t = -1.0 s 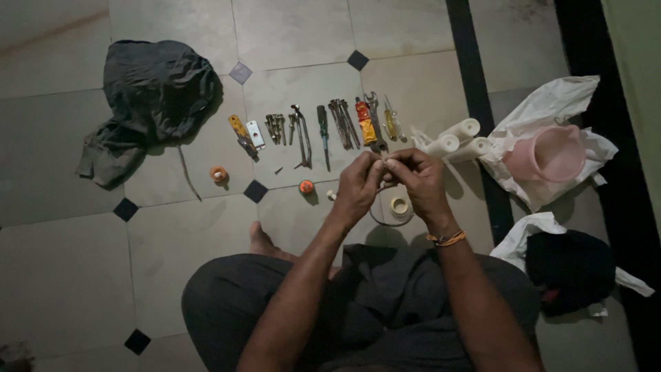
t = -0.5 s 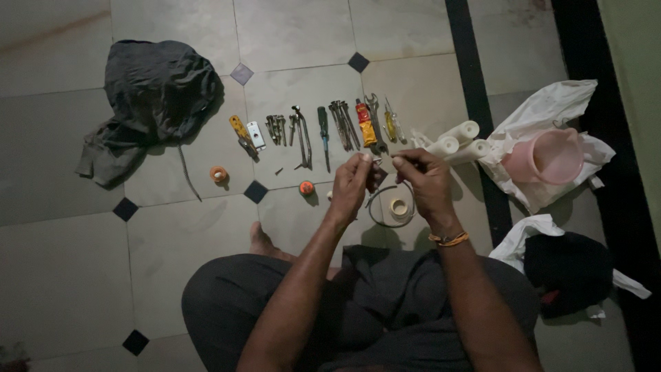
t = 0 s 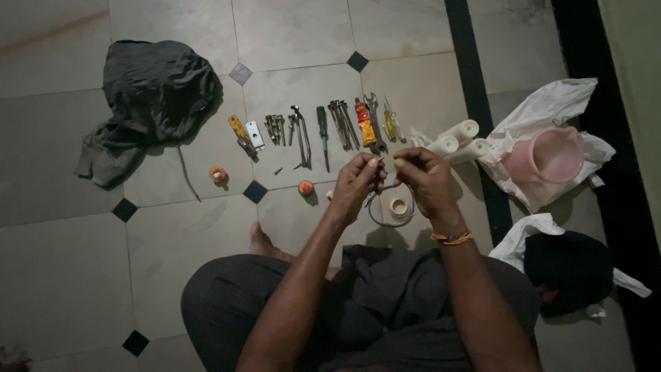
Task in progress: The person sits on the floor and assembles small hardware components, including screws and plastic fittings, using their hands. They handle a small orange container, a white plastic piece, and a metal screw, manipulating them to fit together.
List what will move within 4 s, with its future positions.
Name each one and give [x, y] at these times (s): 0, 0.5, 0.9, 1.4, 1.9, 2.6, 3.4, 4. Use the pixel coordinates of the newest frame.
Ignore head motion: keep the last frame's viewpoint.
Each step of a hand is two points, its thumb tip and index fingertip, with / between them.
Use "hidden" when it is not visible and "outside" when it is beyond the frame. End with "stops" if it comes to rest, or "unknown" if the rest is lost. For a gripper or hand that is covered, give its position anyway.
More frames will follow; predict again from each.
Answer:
small metal screw: [379, 159] [364, 164] [354, 168] [343, 172] [346, 170] [342, 172] [372, 165] [386, 185]
left hand: [371, 160]/[379, 167] [303, 133]/[310, 132] [277, 125]/[278, 121] [340, 171]/[337, 169] [342, 174]/[337, 170] [335, 169]/[334, 159] [366, 170]/[366, 171] [379, 186]/[381, 180]
right hand: [400, 163]/[398, 157] [422, 148]/[422, 147] [390, 161]/[395, 156] [356, 179]/[360, 172] [355, 180]/[357, 172] [370, 178]/[374, 173] [367, 169]/[380, 153] [390, 189]/[392, 182]

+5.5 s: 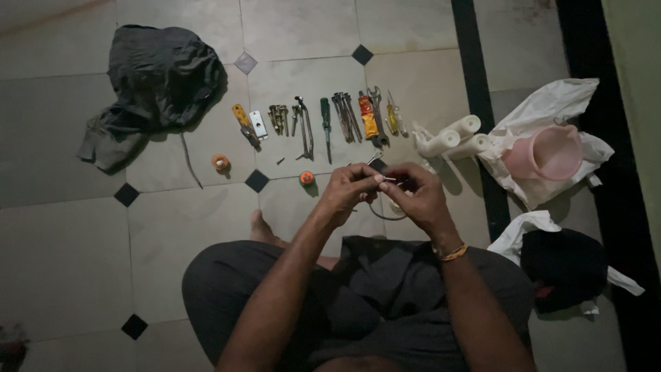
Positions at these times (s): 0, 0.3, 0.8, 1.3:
small metal screw: [388, 179] [387, 177] [382, 175] [439, 157]
left hand: [380, 179]/[379, 181] [380, 176]/[379, 179] [378, 174]/[376, 177] [383, 154]/[377, 157]
right hand: [384, 184]/[387, 171] [385, 182]/[388, 170] [384, 181]/[382, 169] [437, 158]/[437, 151]

